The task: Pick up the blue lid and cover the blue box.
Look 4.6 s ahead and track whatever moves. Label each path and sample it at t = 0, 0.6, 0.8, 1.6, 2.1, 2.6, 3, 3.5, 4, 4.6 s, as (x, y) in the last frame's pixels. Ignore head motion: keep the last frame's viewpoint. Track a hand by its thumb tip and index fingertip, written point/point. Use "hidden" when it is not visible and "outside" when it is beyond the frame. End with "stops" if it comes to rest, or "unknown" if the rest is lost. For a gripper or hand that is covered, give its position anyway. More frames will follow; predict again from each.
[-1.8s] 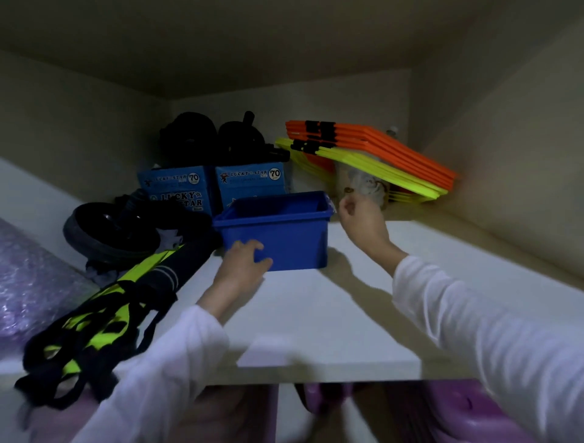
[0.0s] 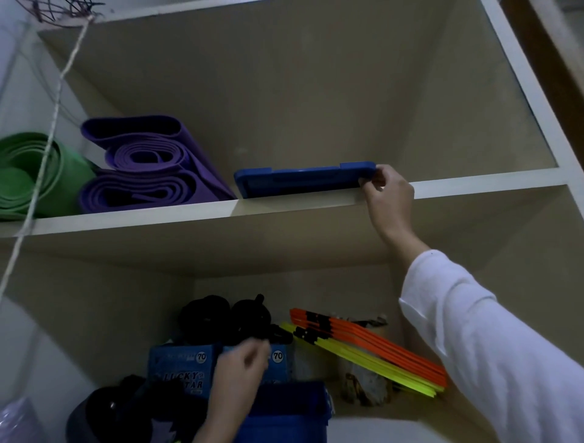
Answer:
blue plastic lid with handle: hidden (306, 179) (306, 180) (313, 145) (318, 89) (311, 266) (307, 371) (308, 365) (299, 347) (298, 329)

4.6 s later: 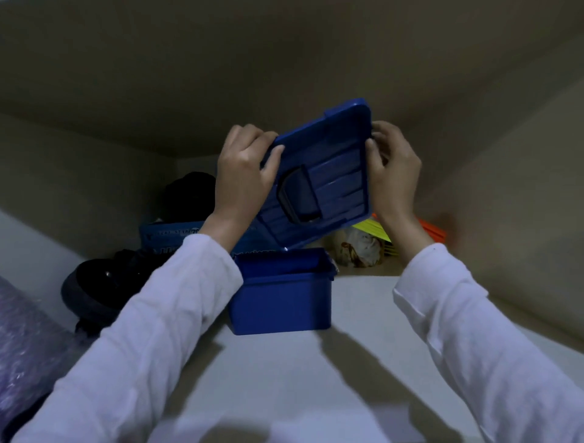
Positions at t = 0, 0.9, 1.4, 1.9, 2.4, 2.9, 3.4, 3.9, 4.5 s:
blue plastic lid with handle: (308, 181) (278, 219) (274, 250) (276, 265) (279, 266) stops
left hand: (274, 142)/(267, 139) (210, 209)/(201, 202) (223, 249)/(213, 252) (230, 266)/(219, 268) (232, 268)/(225, 269) stops
right hand: (371, 141)/(370, 123) (341, 218)/(336, 221) (324, 241)/(332, 249) (323, 255)/(332, 259) (328, 256)/(334, 262) (325, 258)/(334, 263) (328, 254)/(332, 253) (325, 254)/(324, 257) (321, 262)/(323, 263)

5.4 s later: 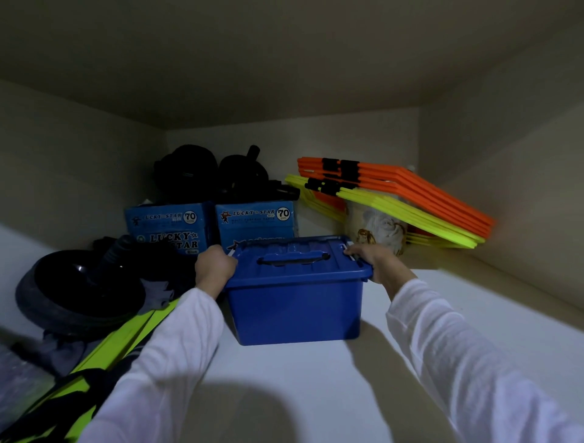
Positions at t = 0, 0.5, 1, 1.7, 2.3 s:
left hand: (232, 258)/(223, 261) (236, 260)/(224, 263) (235, 263)/(233, 266) stops

